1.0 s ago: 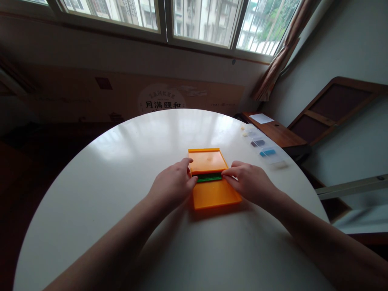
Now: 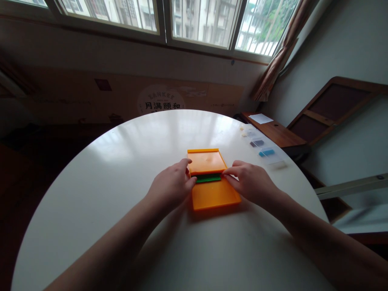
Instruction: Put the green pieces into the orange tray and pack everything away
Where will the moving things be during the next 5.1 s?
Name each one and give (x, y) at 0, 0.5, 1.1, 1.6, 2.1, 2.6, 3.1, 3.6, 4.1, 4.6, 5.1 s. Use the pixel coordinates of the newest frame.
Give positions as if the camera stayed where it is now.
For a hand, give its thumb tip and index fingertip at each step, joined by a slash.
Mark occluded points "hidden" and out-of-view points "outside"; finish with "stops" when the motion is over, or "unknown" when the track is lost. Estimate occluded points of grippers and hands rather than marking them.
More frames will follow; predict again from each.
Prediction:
orange hinged plastic case: (211, 184) (211, 182) (211, 179) (214, 185) (216, 191) (216, 193) (218, 189) (218, 185) (219, 181) (220, 185) (221, 182)
clear box with blue contents: (267, 153) (267, 153) (267, 153) (267, 153) (267, 153) (267, 153) (267, 153) (266, 151) (271, 153) (216, 174) (212, 175)
left hand: (194, 178)/(192, 163) (189, 168)/(188, 159) (192, 166)/(185, 153) (191, 173)/(192, 170) (194, 185)/(197, 185) (201, 199)/(206, 187) (207, 204)/(213, 185) (199, 203)/(198, 163) (202, 199)/(200, 161) (202, 199)/(196, 155) (206, 196)/(197, 153)
right hand: (227, 175)/(224, 176) (229, 162)/(228, 148) (227, 164)/(224, 148) (234, 168)/(227, 165) (238, 183)/(229, 181) (238, 185)/(229, 183) (281, 140)/(278, 136) (262, 157)/(273, 150) (269, 162)/(275, 152) (228, 193)/(217, 165) (231, 183)/(220, 153)

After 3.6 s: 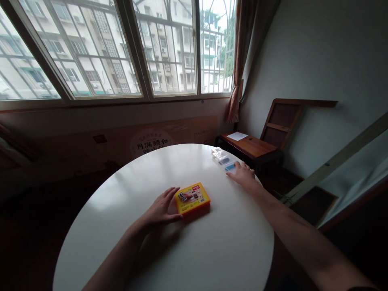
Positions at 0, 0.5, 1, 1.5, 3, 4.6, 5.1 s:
orange hinged plastic case: (193, 200) (194, 198) (195, 200) (195, 198) (195, 198) (196, 196) (206, 184)
clear box with blue contents: (230, 167) (229, 169) (190, 193) (188, 194) (189, 196) (189, 196) (200, 183)
clear box with dark purple contents: (224, 160) (224, 160) (224, 160) (224, 160) (204, 190) (203, 190) (212, 178)
clear box with cream contents: (233, 174) (233, 174) (233, 174) (233, 174) (233, 174) hidden (220, 158)
left hand: (181, 216)/(179, 188) (183, 214)/(180, 187) (185, 214)/(177, 183) (186, 210)/(178, 182) (186, 212)/(178, 182) (186, 211)/(177, 182) (199, 197)/(189, 172)
right hand: (228, 172)/(235, 166) (228, 176)/(233, 168) (196, 203)/(190, 187) (199, 197)/(191, 178) (213, 198)/(205, 186) unknown

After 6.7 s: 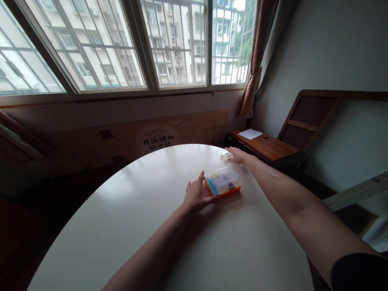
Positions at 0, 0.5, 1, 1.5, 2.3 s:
orange hinged plastic case: (222, 187) (226, 172) (229, 161) stops
clear box with blue contents: (215, 185) (219, 170) (222, 160) stops
clear box with dark purple contents: (231, 184) (234, 169) (237, 158) stops
clear box with cream contents: (223, 177) (226, 165) (229, 156) stops
small clear box with white contents: (227, 156) (233, 146) stops
left hand: (217, 199)/(204, 171) (222, 182)/(209, 160) (226, 167)/(213, 150) (226, 166)/(214, 150) (223, 168)/(212, 151)
right hand: (228, 157)/(227, 152) (234, 150)/(231, 143) (236, 152)/(228, 143) (234, 152)/(227, 143) (243, 149)/(244, 135)

